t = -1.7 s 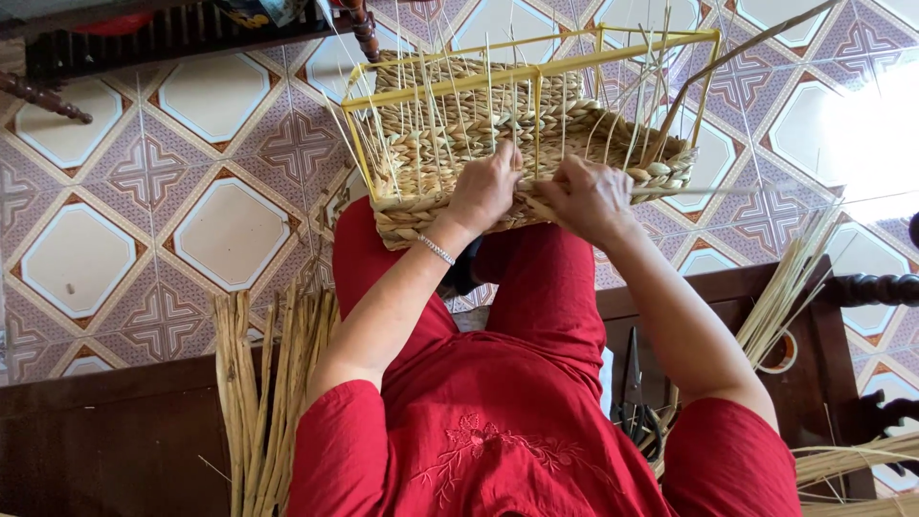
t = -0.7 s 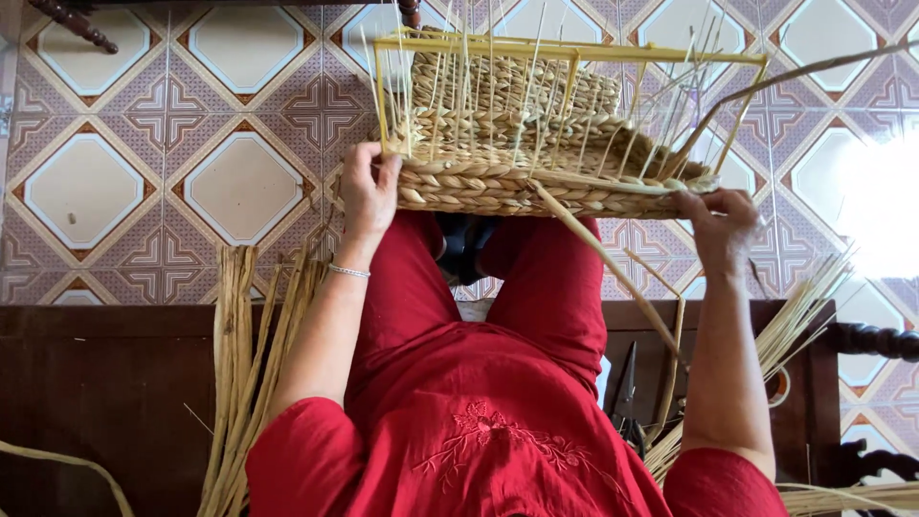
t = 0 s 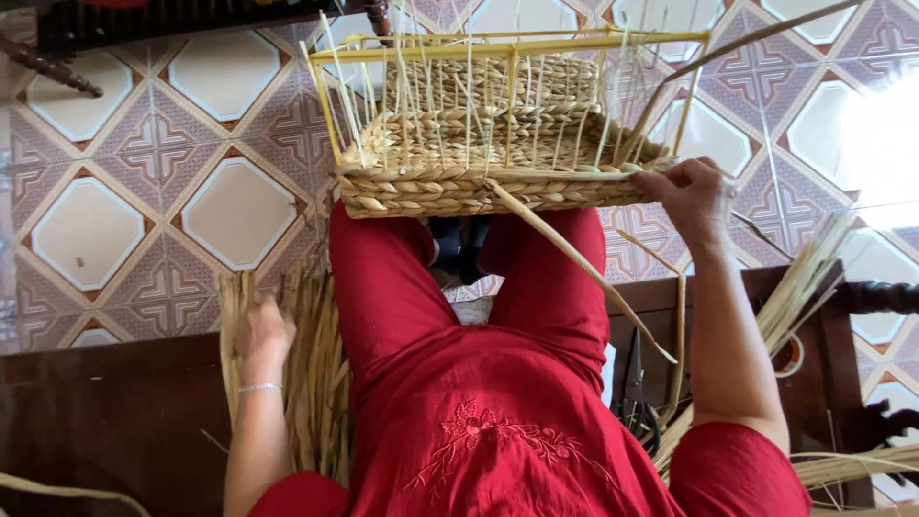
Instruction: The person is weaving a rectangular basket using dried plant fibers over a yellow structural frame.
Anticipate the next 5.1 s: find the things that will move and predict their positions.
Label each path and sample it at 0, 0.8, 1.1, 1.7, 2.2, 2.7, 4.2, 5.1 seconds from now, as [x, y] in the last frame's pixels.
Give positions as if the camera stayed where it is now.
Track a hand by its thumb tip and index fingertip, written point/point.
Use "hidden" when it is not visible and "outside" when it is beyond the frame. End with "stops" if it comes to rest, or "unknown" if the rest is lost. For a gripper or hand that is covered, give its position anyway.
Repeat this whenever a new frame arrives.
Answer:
long dried fiber strand: hidden [449, 237] [509, 271] [600, 317] [654, 300] [684, 282] [655, 208] [663, 268]
left hand: [288, 308]/[279, 302] [415, 276]/[420, 272] [478, 239]/[473, 227] [488, 178]/[486, 171] [483, 188]/[482, 185] [489, 152]/[485, 106] [523, 158]/[513, 159] [519, 144]/[507, 111]
right hand: [642, 178]/[666, 181] [503, 237]/[491, 215] [637, 178]/[618, 172] [589, 174]/[591, 165] [499, 176]/[520, 175] [673, 220]/[668, 202] [525, 129]/[524, 122] [542, 153]/[544, 144]

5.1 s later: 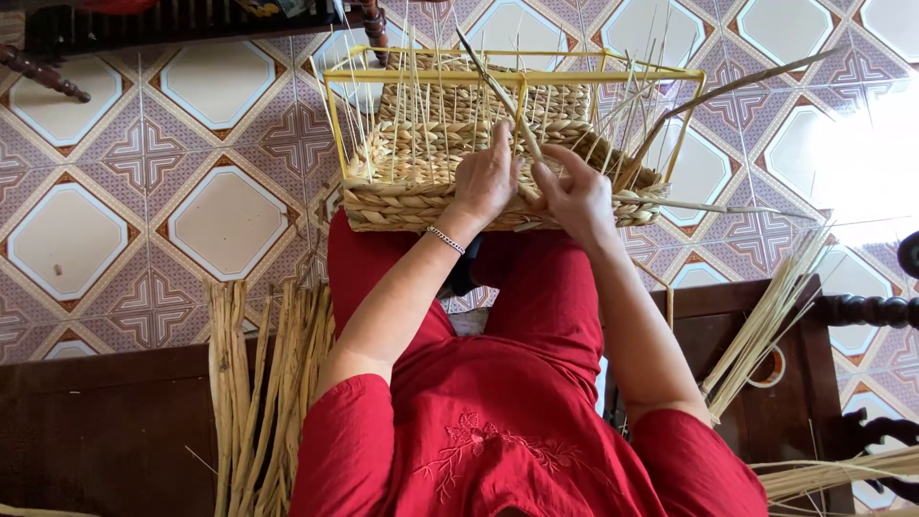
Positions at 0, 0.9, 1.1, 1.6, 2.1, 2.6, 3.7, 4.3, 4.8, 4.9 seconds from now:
left hand: [519, 159]/[507, 127] [515, 154]/[496, 99] [513, 153]/[519, 108] [539, 174]/[529, 176] [536, 208]/[541, 183] [550, 199]/[532, 190] [542, 163]/[551, 149] [557, 211]/[557, 195] [547, 190]/[554, 182] [544, 186]/[552, 180]
right hand: [544, 168]/[544, 159] [651, 208]/[632, 211] [672, 211]/[672, 191] [567, 239]/[579, 229] [569, 170]/[565, 167] [586, 172]/[592, 174] [572, 241]/[587, 208] [607, 169]/[612, 173] [575, 188]/[603, 187] [575, 187]/[602, 185]

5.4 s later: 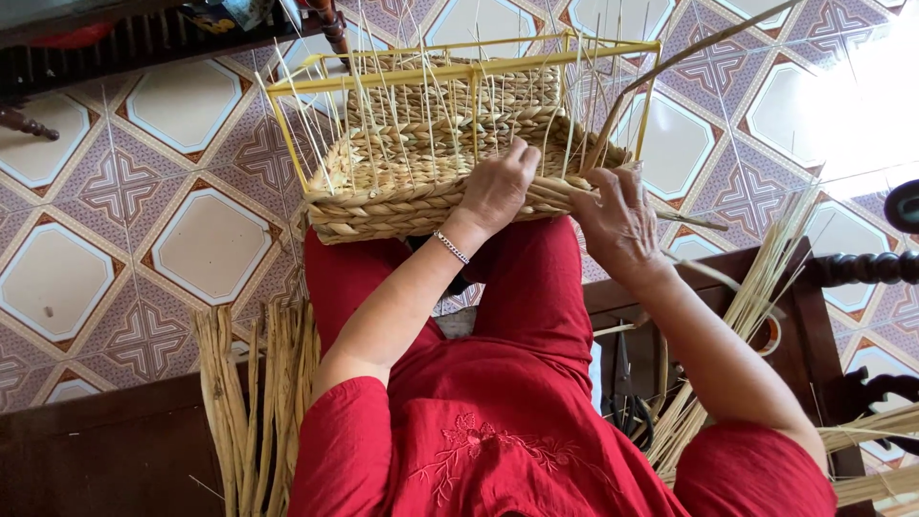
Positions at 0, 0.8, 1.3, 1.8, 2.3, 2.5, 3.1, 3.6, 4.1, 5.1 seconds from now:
left hand: [523, 157]/[529, 150] [550, 186]/[541, 174] [541, 168]/[536, 155] [540, 155]/[552, 148] [577, 198]/[562, 188] [567, 175]/[560, 172] [558, 164]/[557, 155] [556, 159]/[557, 129] [575, 157]/[573, 160] [581, 173]/[587, 154]
right hand: [572, 210]/[577, 194] [584, 169]/[594, 163] [567, 190]/[589, 177] [613, 210]/[626, 202] [608, 139]/[623, 149] [616, 145]/[637, 157] [579, 180]/[609, 184] [412, 386]/[371, 338] [594, 236]/[604, 220] [607, 171]/[621, 159]

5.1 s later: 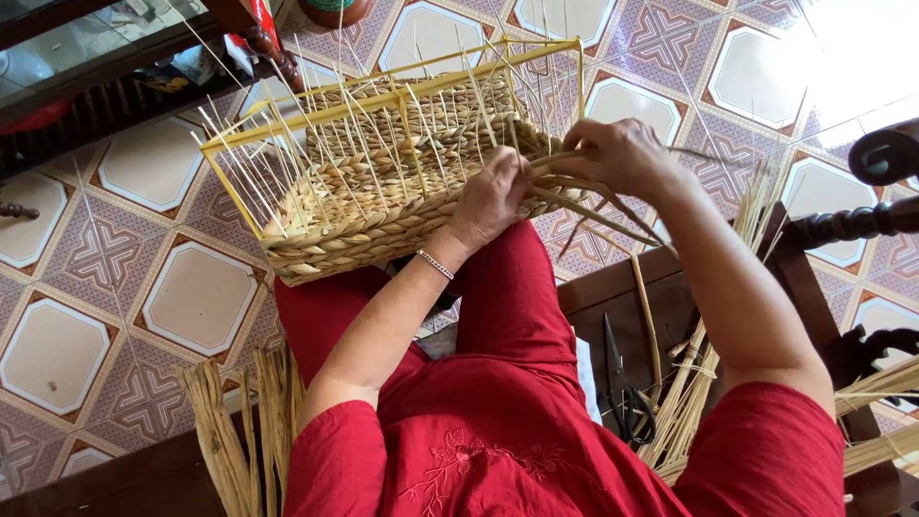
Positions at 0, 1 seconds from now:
left hand: [533, 175]/[535, 155] [261, 243]/[234, 238]
right hand: [560, 168]/[572, 154] [570, 165]/[596, 168]

